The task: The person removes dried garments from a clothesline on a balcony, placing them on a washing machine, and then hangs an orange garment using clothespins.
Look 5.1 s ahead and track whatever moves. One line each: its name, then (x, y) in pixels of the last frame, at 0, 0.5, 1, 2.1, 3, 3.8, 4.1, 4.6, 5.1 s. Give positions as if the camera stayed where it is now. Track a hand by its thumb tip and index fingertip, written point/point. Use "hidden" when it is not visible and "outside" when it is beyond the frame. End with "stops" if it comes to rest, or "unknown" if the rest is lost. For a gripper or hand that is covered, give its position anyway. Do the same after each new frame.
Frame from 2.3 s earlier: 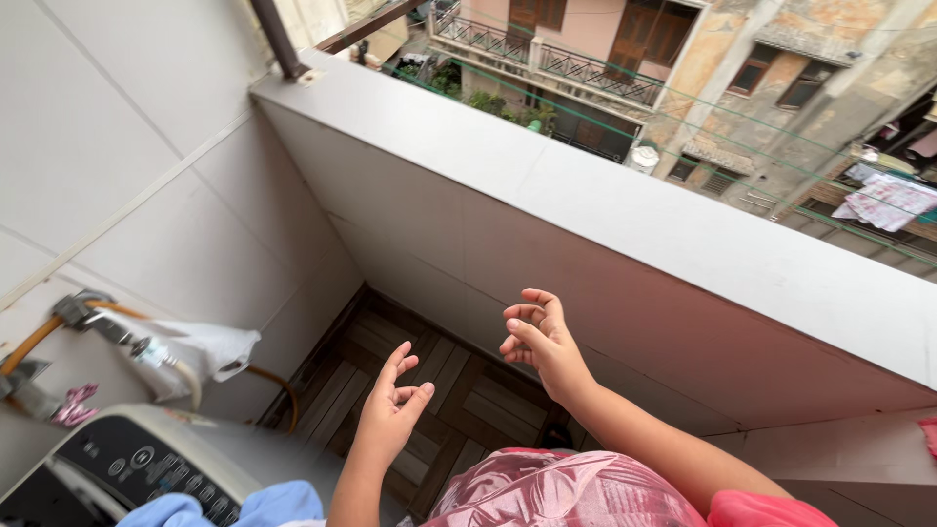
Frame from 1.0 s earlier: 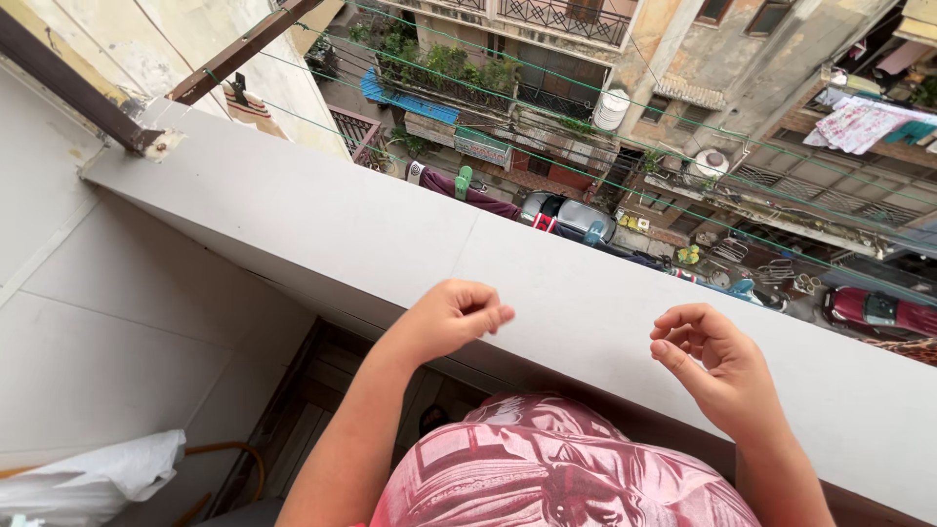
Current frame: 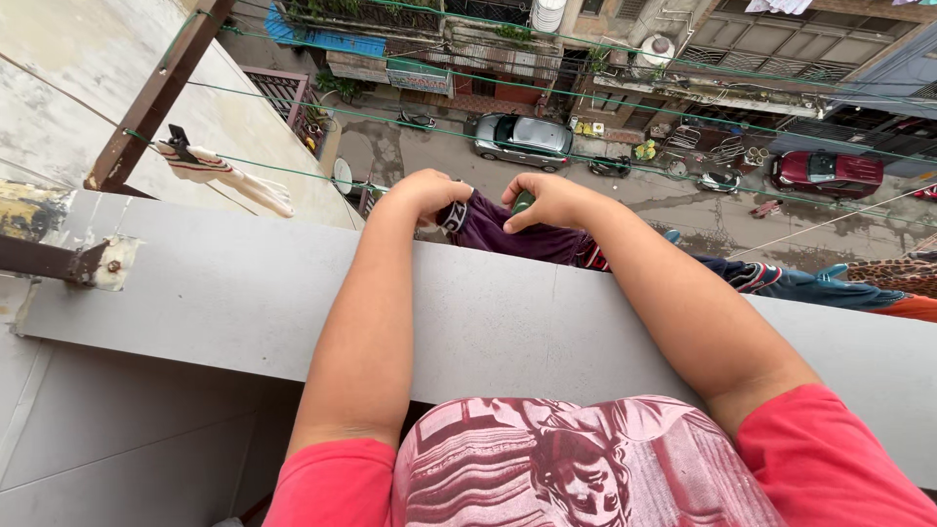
purple underwear: (512, 234) (486, 180) (496, 128) (491, 116) (491, 150) (520, 182) (511, 164) (497, 184) (505, 154)
green clothespin: (521, 203) (577, 142) hidden (562, 165) hidden hidden hidden hidden (604, 113)
left hand: (467, 196)/(455, 205) (442, 130)/(460, 98) (450, 107)/(415, 29) (498, 121)/(443, 93) (409, 82)/(404, 90) (441, 173)/(500, 151) (455, 111)/(466, 99) (438, 92)/(458, 93) (462, 106)/(506, 107)
right hand: (509, 227)/(509, 201) (560, 125)/(562, 101) (520, 171)/(506, 154) (539, 130)/(533, 133) (573, 137)/(539, 133) (599, 141)/(575, 138) (581, 152)/(559, 146) (538, 188)/(544, 193) (569, 108)/(582, 101)

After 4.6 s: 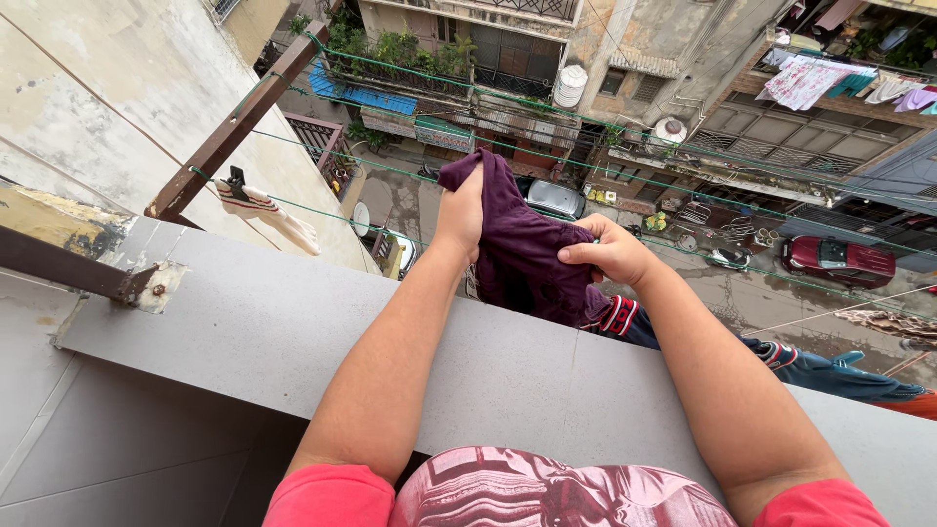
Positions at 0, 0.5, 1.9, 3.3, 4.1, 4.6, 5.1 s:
purple underwear: (524, 249) (537, 224) outside outside stops
green clothespin: hidden (632, 195) outside outside outside hidden hidden
left hand: (478, 163)/(496, 165) (502, 178)/(542, 182) outside outside outside outside outside
right hand: (564, 256)/(569, 261) (599, 188)/(611, 182) outside outside outside outside outside

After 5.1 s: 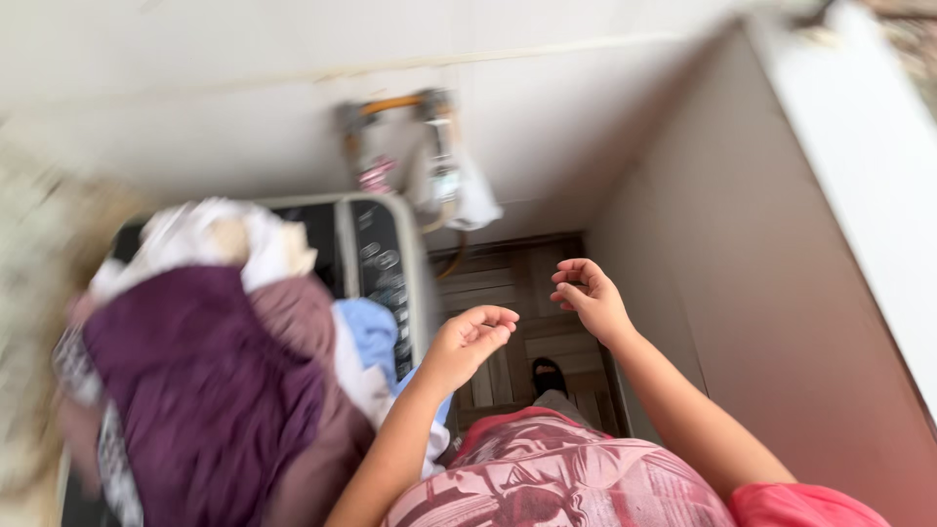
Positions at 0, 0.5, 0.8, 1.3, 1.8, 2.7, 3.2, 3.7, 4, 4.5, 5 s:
left hand: (504, 333)/(513, 320) (711, 374)/(715, 381) outside/(932, 480) outside outside outside outside outside outside outside outside
right hand: (563, 285)/(560, 270) outside outside outside outside outside outside outside outside outside outside

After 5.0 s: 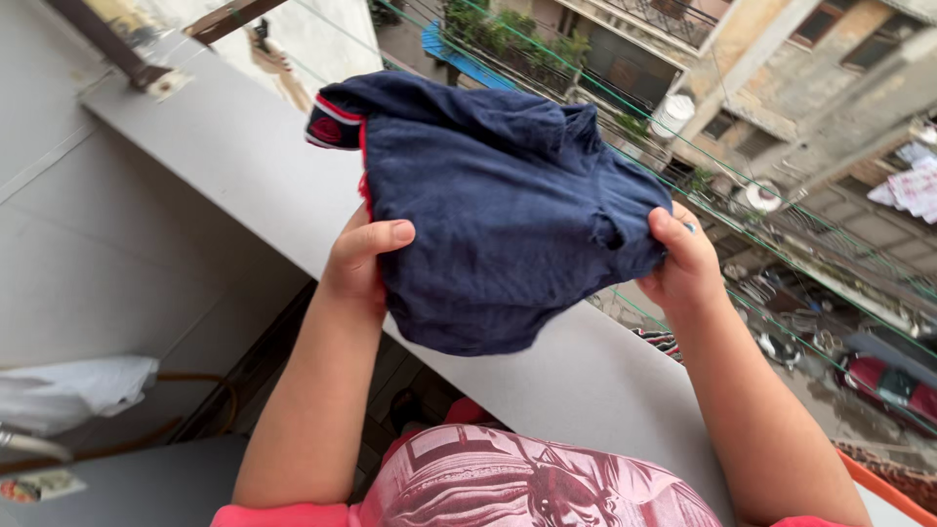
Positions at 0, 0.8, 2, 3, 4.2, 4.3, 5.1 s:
navy underwear with red waistband: (490, 212) outside outside outside hidden hidden hidden
blue clothespin: (687, 227) outside (34, 408) (74, 373) hidden hidden hidden
left hand: (402, 233)/(438, 158) outside outside outside (238, 400)/(243, 409) (292, 383)/(299, 396) (718, 307)/(727, 315)
right hand: (660, 210)/(627, 215) outside (47, 408)/(43, 396) (88, 373)/(88, 359) (372, 434)/(375, 411) (477, 434)/(480, 395) (831, 431)/(843, 399)

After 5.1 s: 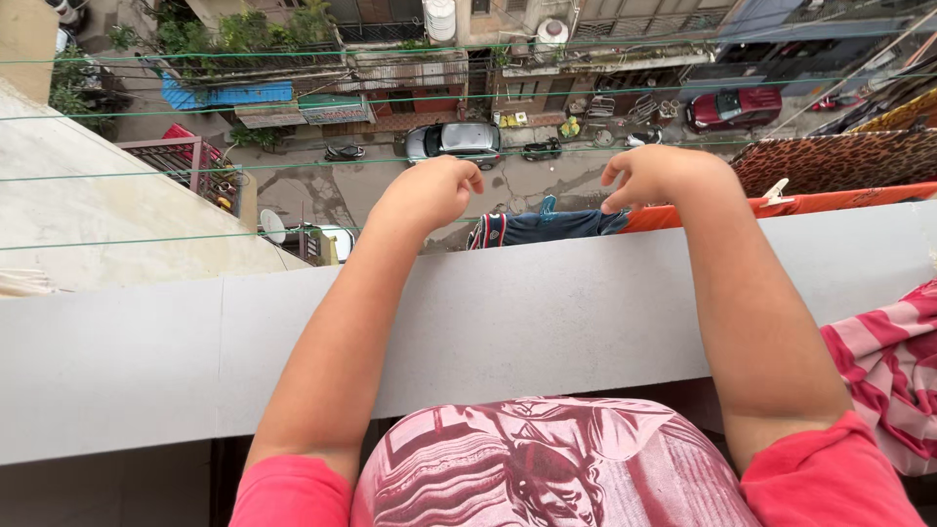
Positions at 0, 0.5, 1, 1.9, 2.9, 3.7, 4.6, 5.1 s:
teal blue underwear: (549, 228) (542, 224) (547, 187) (555, 197) (437, 133) (200, 482) outside outside
blue clothespin: (548, 206) (540, 194) (551, 145) (548, 143) hidden outside outside outside
left hand: (462, 187)/(478, 187) (449, 232)/(490, 193) (467, 178)/(535, 146) (494, 179)/(500, 174) (444, 163)/(370, 111) outside unknown
right hand: (609, 214)/(609, 180) (539, 204)/(541, 190) (547, 139)/(550, 137) (544, 148)/(547, 146) (483, 159)/(465, 140) outside unknown

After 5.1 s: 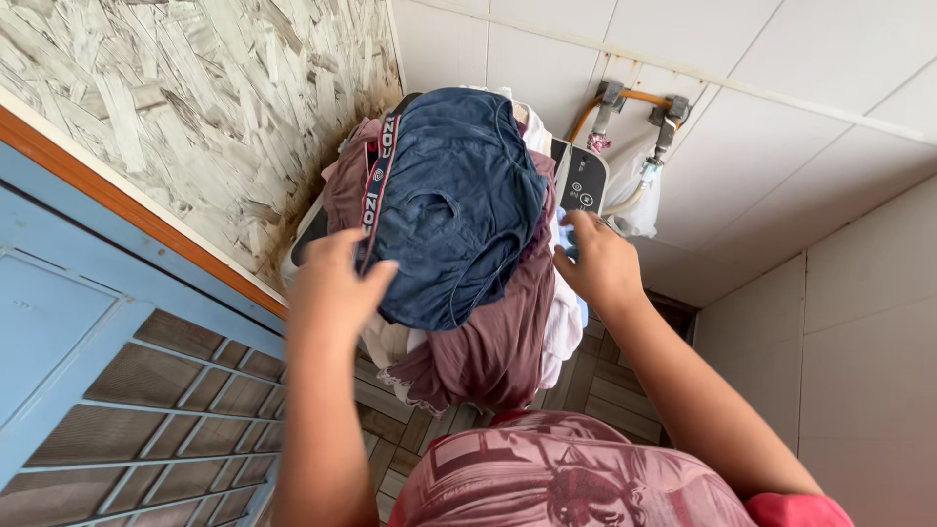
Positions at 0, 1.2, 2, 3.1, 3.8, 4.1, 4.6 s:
blue clothespin: (565, 234) (658, 161) hidden hidden hidden hidden hidden
left hand: (392, 265)/(358, 233) (681, 200)/(680, 183) (679, 228)/(682, 215) outside outside outside outside
right hand: (558, 249)/(565, 221) (653, 170)/(657, 158) (682, 227)/(681, 224) outside outside outside outside

